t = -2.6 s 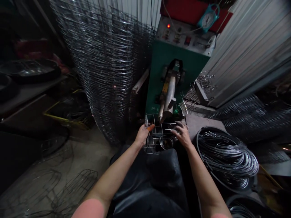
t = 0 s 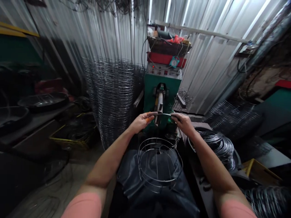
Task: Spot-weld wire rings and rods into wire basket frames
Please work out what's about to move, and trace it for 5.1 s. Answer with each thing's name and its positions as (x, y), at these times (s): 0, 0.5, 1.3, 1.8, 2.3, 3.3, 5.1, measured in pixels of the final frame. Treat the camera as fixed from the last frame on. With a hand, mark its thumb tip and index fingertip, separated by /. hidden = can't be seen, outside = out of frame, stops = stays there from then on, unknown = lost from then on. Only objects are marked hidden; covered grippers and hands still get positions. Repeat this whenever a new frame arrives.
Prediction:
wire basket frame with arched handle: (159, 157) (157, 170) (154, 163) (155, 164) (155, 164) (154, 161) (148, 147)
left hand: (155, 118)/(157, 115) (153, 130)/(154, 128) (149, 127)/(153, 125) (150, 127)/(154, 125) (150, 126)/(154, 125) (130, 148)/(131, 149) (146, 153)/(140, 150)
right hand: (171, 119)/(168, 117) (165, 132)/(162, 130) (162, 128)/(159, 126) (162, 128)/(159, 126) unknown

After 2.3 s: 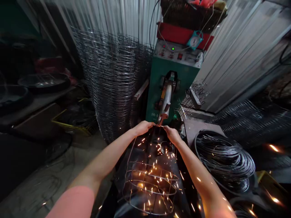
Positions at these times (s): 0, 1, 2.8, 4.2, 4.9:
wire basket frame with arched handle: (151, 176) (151, 170) (145, 158) (144, 151) (144, 145)
left hand: (152, 126)/(156, 126) (120, 157)/(124, 156) (140, 167)/(134, 159) (141, 161)/(135, 155) (141, 149)/(136, 146)

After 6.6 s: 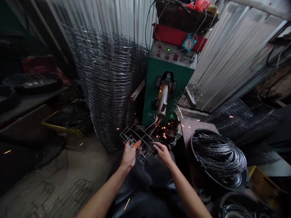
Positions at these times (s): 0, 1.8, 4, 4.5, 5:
wire basket frame with arched handle: (140, 141) (141, 159) hidden hidden (132, 177)
left hand: (141, 142)/(135, 140) (130, 159)/(129, 156) unknown

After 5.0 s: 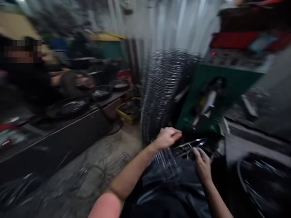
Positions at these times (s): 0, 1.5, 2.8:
wire basket frame with arched handle: (170, 159) (176, 150) (176, 142)
left hand: (180, 135)/(180, 134) (196, 141)/(190, 139) (195, 133)/(190, 132)
right hand: (193, 149)/(191, 154) (199, 138)/(196, 143) (191, 154)/(188, 156)

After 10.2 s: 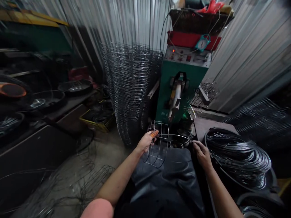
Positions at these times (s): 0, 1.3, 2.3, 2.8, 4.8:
wire basket frame with arched handle: (160, 142) (159, 145) (165, 132) (165, 129) (162, 126)
left hand: (159, 130)/(158, 134) (158, 144)/(153, 143) (163, 125)/(160, 127) (164, 123)/(162, 124) unknown

